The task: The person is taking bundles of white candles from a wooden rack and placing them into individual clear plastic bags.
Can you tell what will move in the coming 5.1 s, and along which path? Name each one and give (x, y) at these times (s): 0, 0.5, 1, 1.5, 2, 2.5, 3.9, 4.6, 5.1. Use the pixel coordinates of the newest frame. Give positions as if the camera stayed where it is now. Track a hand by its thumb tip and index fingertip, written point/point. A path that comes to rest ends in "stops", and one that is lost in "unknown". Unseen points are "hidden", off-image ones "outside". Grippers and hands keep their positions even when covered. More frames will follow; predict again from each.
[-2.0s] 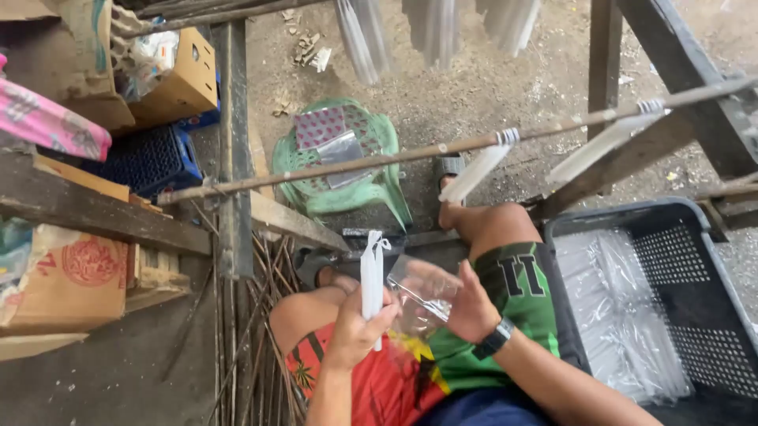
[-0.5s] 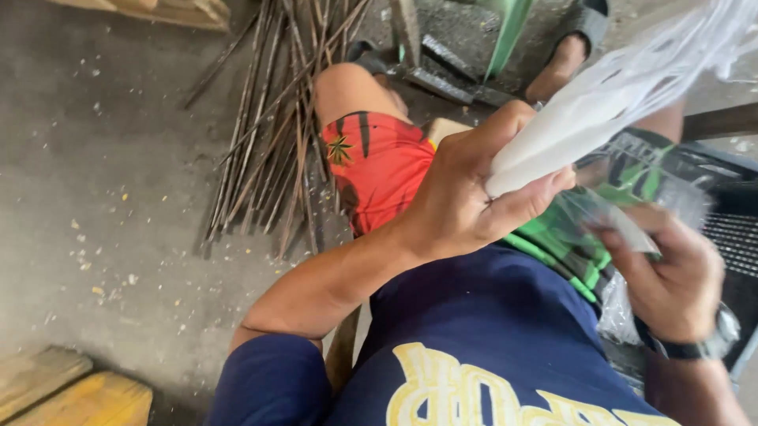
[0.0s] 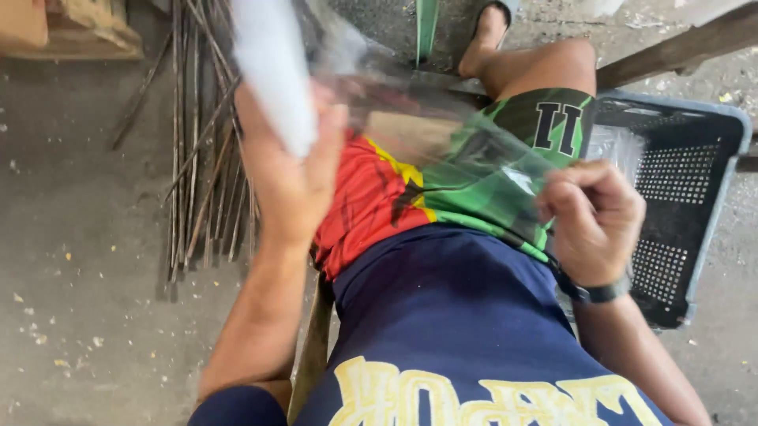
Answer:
first bundle of white candles: (272, 71) (260, 150) (400, 165) (386, 163) (400, 159) (415, 167) (454, 163) (419, 114) (483, 142)
first clear plastic bag: (456, 148) (493, 75) (472, 197) (465, 195) (474, 195) (483, 181) (505, 91) (420, 91) (495, 126)
left hand: (335, 112)/(315, 98) (354, 115)/(319, 135) (452, 191)/(435, 204) (452, 194)/(437, 198) (462, 191)/(444, 195) (445, 177)/(430, 179) (468, 207)/(463, 194) (372, 103)/(406, 110) (455, 149)/(477, 152)
right hand: (555, 178)/(561, 192) (487, 145)/(506, 151) (521, 214)/(495, 180) (636, 380)/(601, 375) (543, 212)/(523, 200) (505, 187)/(502, 193) (466, 157)/(458, 159) (413, 147)/(416, 146) (528, 111)/(486, 113)

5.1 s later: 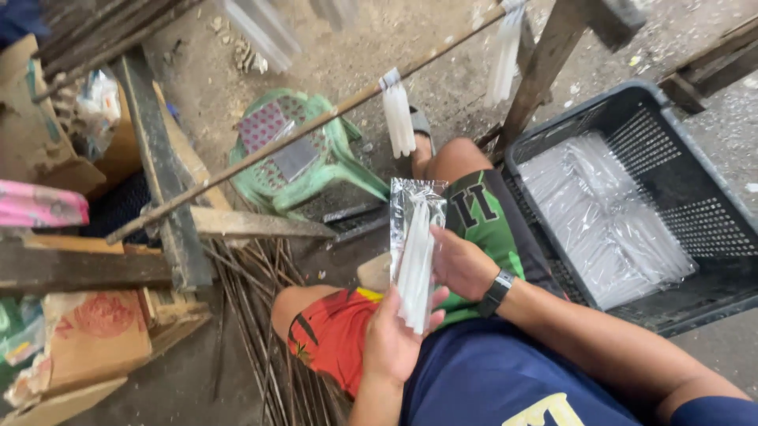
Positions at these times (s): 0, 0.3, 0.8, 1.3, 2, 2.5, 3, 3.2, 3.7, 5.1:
first bundle of white candles: (416, 265) (433, 257) (459, 246) (557, 209) (592, 203) (597, 204) (613, 186) (632, 155) (605, 195) hidden
first clear plastic bag: (416, 251) (430, 251) (457, 241) (552, 211) (589, 206) (589, 208) (613, 191) (633, 160) (607, 195) hidden
long wooden rod: (385, 82) (385, 82) (385, 82) (385, 82) (385, 82) (385, 82) (385, 82) (385, 82) (385, 82) (426, 79)
left hand: (394, 286)/(420, 272) (439, 315)/(434, 295) (471, 327)/(427, 260) (527, 286)/(525, 241) (574, 250)/(561, 231) (575, 226)/(561, 204) (573, 208)/(560, 194) (572, 205)/(559, 193) (566, 213)/(556, 201) (407, 133)/(374, 99)
right hand: (430, 228)/(407, 245) (437, 231)/(416, 236) (459, 217)/(432, 224) (558, 209)/(537, 197) (591, 202)/(577, 200) (592, 202)/(580, 199) (616, 203)/(614, 198) (630, 171)/(630, 167) (609, 189)/(607, 185) (434, 79)/(422, 65)

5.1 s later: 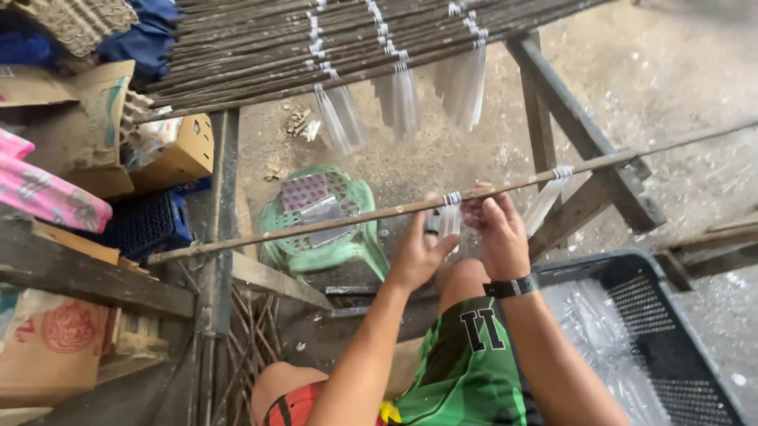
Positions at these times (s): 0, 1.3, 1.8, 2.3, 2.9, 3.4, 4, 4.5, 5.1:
second bundle of white candles: (449, 221) (297, 272) (135, 316) (400, 353) (376, 316) (356, 311) (366, 306) (369, 312) (355, 311)
second clear plastic bag: hidden hidden hidden hidden (329, 218) (329, 218) (331, 219) (301, 195) (275, 187)
long wooden rod: (474, 195) (484, 166) (487, 160) (443, 207) stops
left hand: (460, 238)/(437, 203) (277, 256)/(285, 249) (69, 306)/(76, 305) (394, 341)/(396, 342) (375, 309)/(377, 316) (343, 295)/(347, 306) (354, 294)/(355, 300) (361, 299)/(366, 314) (345, 300)/(348, 306)
right hand: (489, 201)/(481, 187) (499, 186)/(489, 173) (501, 180)/(494, 167) (381, 307)/(365, 294) (369, 218)/(370, 219) (348, 225)/(363, 222) (349, 210)/(359, 209) (314, 161)/(305, 158) (297, 159)/(284, 146)

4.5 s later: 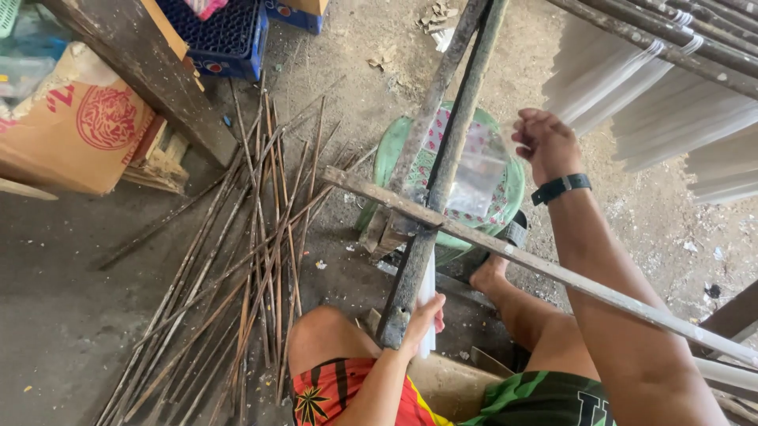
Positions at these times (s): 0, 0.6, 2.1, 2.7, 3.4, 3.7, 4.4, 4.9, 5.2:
second bundle of white candles: (426, 299) (426, 303) outside outside outside outside (504, 414) (540, 392) outside
second clear plastic bag: (483, 160) (496, 149) outside outside outside (586, 423) (521, 390) (539, 387) outside
left hand: (444, 297)/(441, 316) (444, 302)/(438, 306) outside outside outside outside (513, 394)/(519, 399) (514, 422)/(513, 395) outside
right hand: (528, 129)/(524, 117) (558, 135)/(553, 103) outside outside outside outside/(605, 423) (532, 409)/(523, 395) outside outside

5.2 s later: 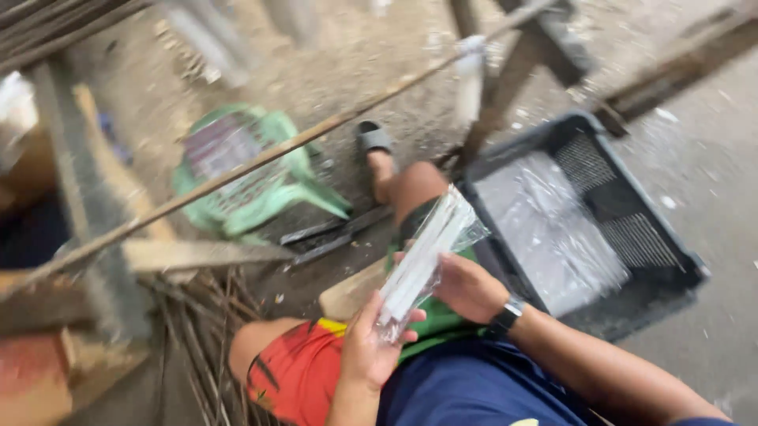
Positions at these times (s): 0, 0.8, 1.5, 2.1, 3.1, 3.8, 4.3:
second bundle of white candles: (422, 260) (528, 241) (561, 250) (612, 255) hidden hidden hidden
second clear plastic bag: (429, 263) (527, 244) (558, 253) (612, 255) hidden hidden hidden
third bundle of white candles: (469, 85) (469, 85) (469, 85) (469, 85) (461, 84) (490, 150) (478, 200)
long wooden rod: (343, 118) (343, 118) hidden hidden (392, 102) (354, 196) (106, 379)
left hand: (378, 293)/(394, 278) (490, 269)/(480, 257) (514, 254)/(504, 239) (511, 253)/(503, 241) (315, 148)/(295, 137) (160, 407)/(130, 411) outside
right hand: (437, 257)/(410, 245) (548, 226)/(518, 216) (566, 245)/(554, 236) (618, 264)/(607, 264) (453, 89)/(452, 51) (504, 60)/(483, 49) (497, 102)/(490, 101)

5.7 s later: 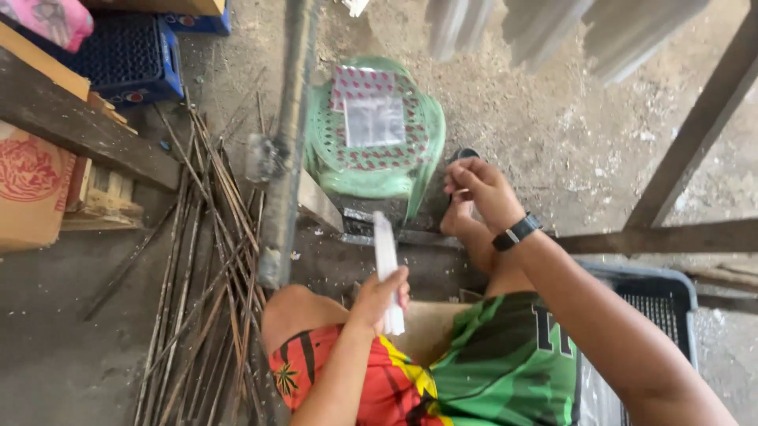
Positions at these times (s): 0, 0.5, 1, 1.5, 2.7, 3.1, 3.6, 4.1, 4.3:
third bundle of white candles: (387, 273) (380, 253) (380, 254) (380, 250) (352, 263) (487, 332) (441, 333) (455, 379) (442, 345)
third clear plastic bag: (374, 121) (374, 121) (380, 124) (444, 182) (466, 305) (484, 327) (489, 305) (478, 305) (482, 319)
left hand: (407, 272)/(405, 279) (392, 242)/(390, 269) (389, 242)/(386, 235) (398, 249)/(394, 257) (390, 292)/(378, 284) (525, 377)/(501, 361) (479, 350)/(469, 344) (489, 402)/(480, 397) (487, 365)/(474, 343)
right hand: (454, 174)/(446, 172) (370, 129)/(380, 128) (373, 116)/(372, 121) (478, 167)/(468, 192) (545, 346)/(545, 346) (513, 337)/(505, 354) (521, 334)/(513, 332) (516, 321)/(514, 322) (494, 334)/(501, 333)

